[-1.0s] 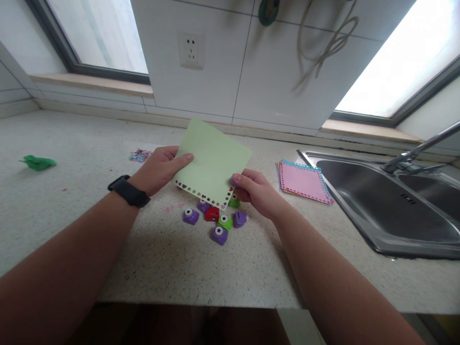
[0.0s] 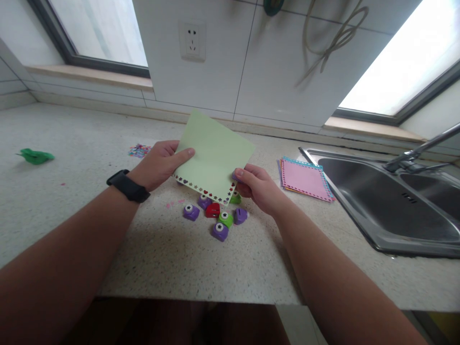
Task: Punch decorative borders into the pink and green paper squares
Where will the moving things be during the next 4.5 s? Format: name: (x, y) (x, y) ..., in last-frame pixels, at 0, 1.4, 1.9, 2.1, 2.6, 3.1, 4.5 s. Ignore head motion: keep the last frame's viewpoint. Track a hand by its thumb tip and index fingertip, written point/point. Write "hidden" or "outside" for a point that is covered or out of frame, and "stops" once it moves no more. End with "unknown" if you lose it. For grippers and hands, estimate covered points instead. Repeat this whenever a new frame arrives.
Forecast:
light green paper square: (215, 157) (215, 156) (215, 156) (216, 155) (214, 155) (209, 154) (207, 150)
purple craft punch: (236, 176) (236, 177) (236, 176) (238, 175) (249, 169) (248, 180) (250, 202)
left hand: (196, 152)/(197, 157) (196, 151)/(197, 157) (196, 151)/(197, 157) (197, 152)/(197, 157) (194, 150)/(196, 154) (189, 146)/(194, 150) (186, 143)/(190, 146)
right hand: (234, 171)/(241, 181) (232, 171)/(240, 182) (234, 170)/(240, 180) (235, 169)/(239, 178) (248, 160)/(248, 174) (240, 181)/(242, 183) (246, 179)/(249, 186)

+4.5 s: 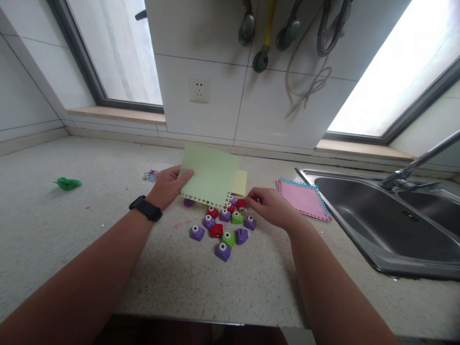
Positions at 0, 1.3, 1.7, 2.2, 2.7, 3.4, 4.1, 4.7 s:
light green paper square: (211, 176) (218, 184) (211, 181) (212, 184) (214, 183) (215, 186) (215, 190) (220, 194)
green craft punch: (237, 218) (293, 166) (312, 173) (308, 170) (304, 170) (275, 178) (259, 188) (254, 194)
left hand: (194, 172)/(196, 173) (194, 175)/(196, 175) (186, 179)/(188, 175) (190, 185)/(191, 180) (193, 187)/(194, 180) (192, 180)/(194, 182) (198, 180)/(198, 183) (204, 177)/(206, 178)
right hand: (245, 201)/(248, 207) (285, 177)/(294, 165) (287, 184)/(318, 170) (289, 181)/(311, 163) (287, 182)/(305, 161) (263, 189)/(269, 170) (254, 194)/(253, 188) (253, 188)/(248, 199)

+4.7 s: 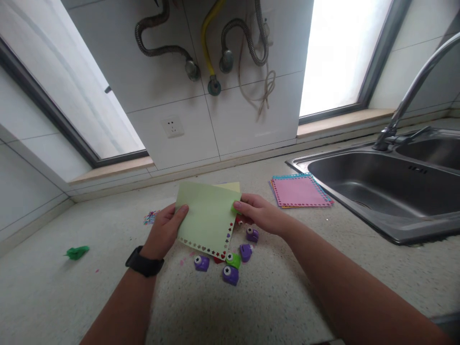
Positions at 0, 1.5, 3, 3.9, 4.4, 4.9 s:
light green paper square: (208, 218) (207, 213) (206, 212) (206, 211) stops
green craft punch: (236, 208) (229, 216) (227, 217) (227, 217) (228, 214) (235, 207)
right hand: (233, 203)/(235, 214) (224, 211)/(232, 220) (224, 212)/(231, 221) (223, 214)/(224, 219) (224, 209)/(232, 217) (231, 199)/(237, 212)

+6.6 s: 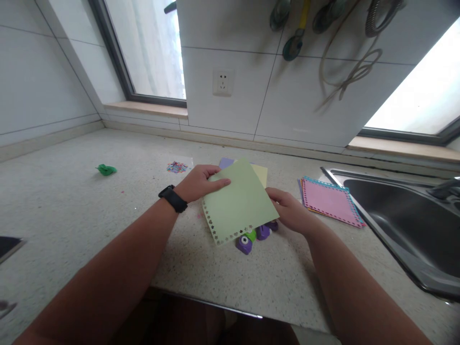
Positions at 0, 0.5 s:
light green paper square: (238, 201) (255, 171)
left hand: (230, 181)/(226, 184) (223, 163)/(223, 164)
right hand: (262, 201)/(256, 207) (274, 184)/(267, 181)

